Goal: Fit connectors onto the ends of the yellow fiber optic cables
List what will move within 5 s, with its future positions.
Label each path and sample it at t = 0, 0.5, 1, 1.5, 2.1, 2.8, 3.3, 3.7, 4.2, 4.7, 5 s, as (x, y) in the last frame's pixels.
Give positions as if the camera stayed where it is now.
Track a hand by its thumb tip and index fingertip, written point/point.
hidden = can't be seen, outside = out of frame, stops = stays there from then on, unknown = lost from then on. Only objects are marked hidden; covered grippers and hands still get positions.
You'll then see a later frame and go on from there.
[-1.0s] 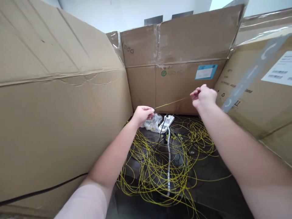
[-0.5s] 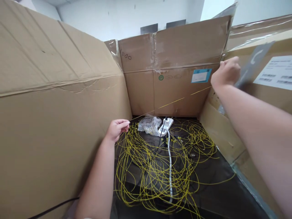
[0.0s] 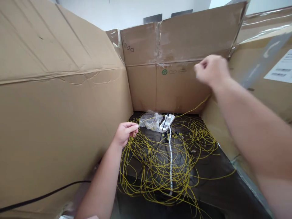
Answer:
yellow fiber optic cable: (141, 124) (165, 136) (166, 140) (176, 135) (179, 141) (179, 141) (177, 139) (177, 140) (183, 146) (182, 146) (179, 143)
left hand: (139, 127)/(139, 128) (163, 139)/(163, 139) (165, 140)/(165, 141) (175, 136)/(176, 131) (178, 141)/(181, 142) (179, 140)/(181, 142) (178, 141)/(179, 140) (177, 143)/(180, 141) (182, 148)/(187, 148) (181, 148)/(186, 147) (179, 144)/(182, 143)
right hand: (195, 68)/(199, 77) (169, 136)/(170, 140) (186, 139)/(186, 143) (183, 147)/(185, 153) (182, 141)/(178, 139) (182, 140)/(182, 143) (180, 140)/(181, 144) (181, 137)/(180, 142) (175, 135)/(173, 135) (175, 136)/(175, 136) (182, 135)/(181, 133)

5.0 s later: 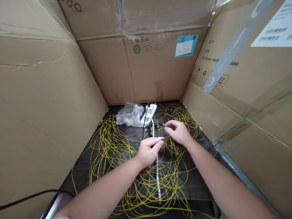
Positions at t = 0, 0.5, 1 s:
yellow fiber optic cable: (163, 140) (154, 131) (152, 129)
small yellow and black connector: (163, 125) (159, 130) (159, 127)
left hand: (163, 142)/(166, 139) (155, 132)/(157, 130) (154, 131)/(155, 129)

